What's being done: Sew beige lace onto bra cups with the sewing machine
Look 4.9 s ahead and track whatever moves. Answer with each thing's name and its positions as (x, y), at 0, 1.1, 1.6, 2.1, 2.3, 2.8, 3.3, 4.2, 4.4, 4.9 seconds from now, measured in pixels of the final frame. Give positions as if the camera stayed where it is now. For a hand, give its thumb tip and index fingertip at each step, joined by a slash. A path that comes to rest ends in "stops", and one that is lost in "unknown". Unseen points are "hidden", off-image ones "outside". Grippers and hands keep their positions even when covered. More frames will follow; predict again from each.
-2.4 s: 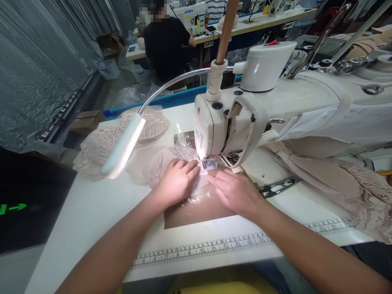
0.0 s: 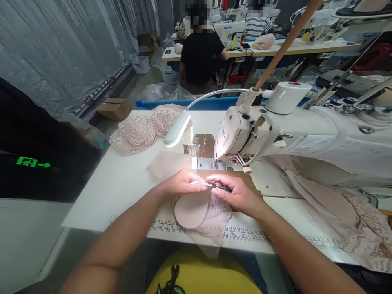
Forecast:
beige lace bra with two joined cups: (193, 203) (197, 208) (204, 209) (211, 210) (208, 211) (189, 207) (194, 209) (198, 210) (191, 207) (207, 204)
small dark thread snips: (220, 187) (220, 180) (225, 185) (231, 190) (234, 193) (221, 190) (223, 190) (225, 183) (209, 210) (231, 185)
left hand: (208, 190)/(212, 191) (212, 195)/(201, 200) unknown

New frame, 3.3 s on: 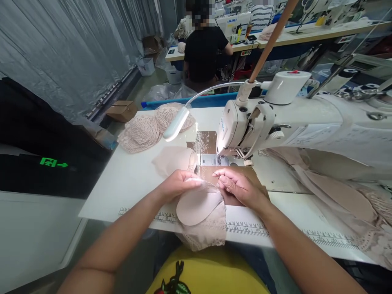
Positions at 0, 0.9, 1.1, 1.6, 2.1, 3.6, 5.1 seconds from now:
beige lace bra with two joined cups: (196, 203) (200, 203) (193, 200) (209, 198) (208, 204) (206, 203) (209, 205)
small dark thread snips: (224, 184) (225, 177) (209, 203) (233, 179) (219, 174) (213, 190) (219, 180)
left hand: (204, 184)/(202, 187) (204, 184)/(201, 185) (189, 159)/(189, 149) (199, 170)/(195, 172) (205, 183)/(206, 172) (186, 180)/(188, 177) (207, 179)/(192, 183)
right hand: (219, 177)/(212, 177) (219, 179)/(215, 173) (208, 204)/(197, 195) (225, 183)/(220, 181) (209, 175)/(210, 179) (204, 188)/(209, 195) (208, 176)/(206, 179)

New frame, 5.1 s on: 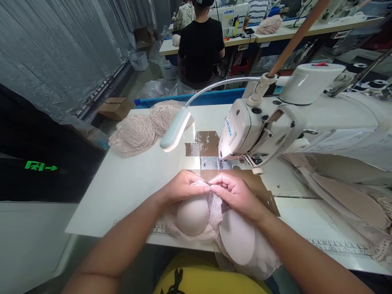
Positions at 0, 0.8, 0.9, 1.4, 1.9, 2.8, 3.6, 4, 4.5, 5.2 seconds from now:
small dark thread snips: (223, 186) (225, 191) (227, 193) (230, 198) (231, 177) (241, 175) stops
scissors with red and yellow handles: hidden hidden hidden hidden outside outside (272, 272) (225, 207) (227, 204) (228, 203)
left hand: (211, 189)/(194, 193) (197, 188)/(199, 190) (196, 190)/(199, 195) (192, 191)/(198, 200) (196, 183)/(192, 189) unknown
right hand: (211, 185)/(209, 187) (215, 190)/(218, 192) (217, 191)/(219, 194) (222, 194)/(219, 198) (233, 183)/(230, 177) outside (259, 275)/(242, 238) (227, 212)/(221, 188) (232, 206)/(224, 187) (232, 206)/(225, 188)

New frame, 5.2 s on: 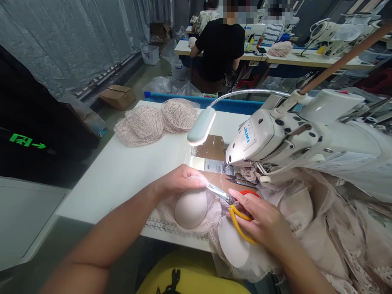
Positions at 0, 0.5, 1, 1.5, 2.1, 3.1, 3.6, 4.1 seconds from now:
beige lace bra with two joined cups: (213, 220) (213, 220) (212, 223) (211, 224) (214, 224) (216, 215) (217, 214) (217, 212)
scissors with red and yellow handles: (235, 205) (233, 205) (231, 204) (231, 204) (236, 205) (317, 290) outside outside
left hand: (208, 184)/(209, 187) (208, 188)/(207, 191) (208, 192)/(208, 195) (211, 194)/(203, 200) (211, 194)/(214, 195) (214, 193)/(205, 197) (213, 193)/(205, 198) (212, 191)/(202, 196)
right hand: (234, 210)/(230, 191) (230, 209)/(226, 193) (228, 210)/(223, 193) (227, 207)/(222, 193) (229, 215)/(225, 192) outside/(273, 241) outside outside

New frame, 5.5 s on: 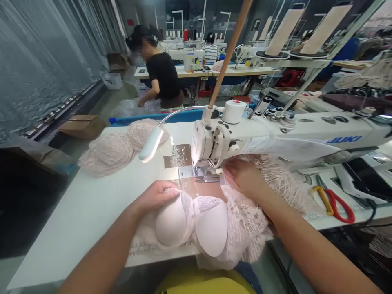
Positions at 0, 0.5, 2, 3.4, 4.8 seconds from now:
beige lace bra with two joined cups: (194, 222) (193, 225) (142, 211) hidden hidden
small dark thread snips: (209, 179) (225, 182) (175, 199) (284, 193) (247, 231)
bunch of beige lace cup pieces: (263, 196) (263, 192) (263, 192) (294, 205) (301, 200)
left hand: (179, 191)/(178, 198) (180, 200)/(175, 206) (117, 200)/(114, 205) (270, 236)/(265, 213) unknown
right hand: (223, 172)/(221, 172) (231, 186)/(223, 185) (168, 203)/(157, 205) (284, 194)/(283, 178) (253, 241)/(239, 223)

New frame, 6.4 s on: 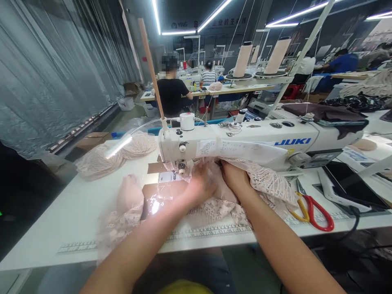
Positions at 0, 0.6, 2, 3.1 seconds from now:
small dark thread snips: (222, 167) (235, 206) hidden hidden
bunch of beige lace cup pieces: (239, 186) (239, 185) (236, 188) (213, 182)
left hand: (217, 185)/(209, 161) (225, 186)/(215, 161) (175, 213)/(179, 194) (118, 184)/(116, 190)
right hand: (224, 162)/(216, 151) (230, 205)/(220, 195) (219, 217)/(209, 204) (196, 224)/(184, 208)

